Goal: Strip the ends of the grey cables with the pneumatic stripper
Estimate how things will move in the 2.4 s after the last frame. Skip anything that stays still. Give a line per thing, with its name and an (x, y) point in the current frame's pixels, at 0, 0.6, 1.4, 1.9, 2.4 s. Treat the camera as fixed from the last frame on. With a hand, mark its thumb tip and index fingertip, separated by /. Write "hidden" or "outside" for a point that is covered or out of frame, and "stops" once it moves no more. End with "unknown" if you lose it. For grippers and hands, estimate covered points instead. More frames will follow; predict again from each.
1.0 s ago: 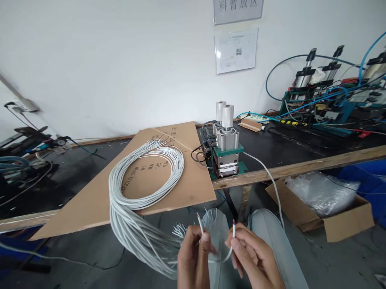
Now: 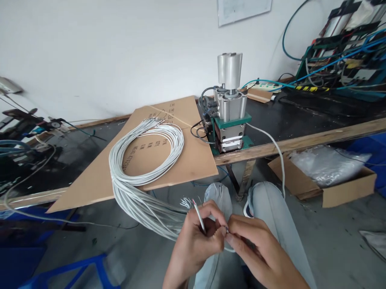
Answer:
single grey cable: (229, 247) (228, 241) (225, 235) (223, 228) (224, 234)
single grey cable: (202, 225) (205, 223) (204, 221) (207, 218) (205, 221)
left hand: (222, 230)/(222, 232) (222, 219)/(223, 226) (219, 212)/(220, 222) (216, 212)/(220, 215) (218, 213)/(220, 222)
right hand: (228, 233)/(242, 251) (229, 227)/(227, 245) (223, 219)/(222, 238) unknown

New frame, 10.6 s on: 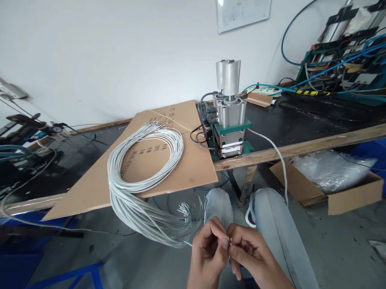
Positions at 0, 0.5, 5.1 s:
single grey cable: (215, 251) (213, 251) (232, 227)
left hand: (225, 238)/(223, 249) (225, 247)/(220, 247) (170, 243)/(154, 240)
right hand: (230, 246)/(234, 259) (224, 246)/(238, 263) (247, 220)/(243, 211)

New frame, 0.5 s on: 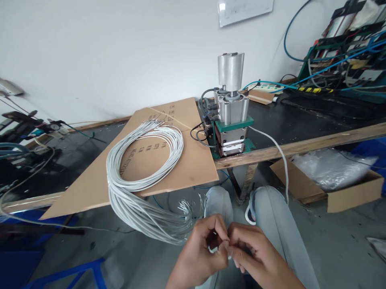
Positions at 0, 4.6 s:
single grey cable: (214, 250) (233, 226)
left hand: (226, 245)/(221, 245) (170, 241)/(155, 238)
right hand: (225, 245)/(240, 261) (248, 218)/(244, 210)

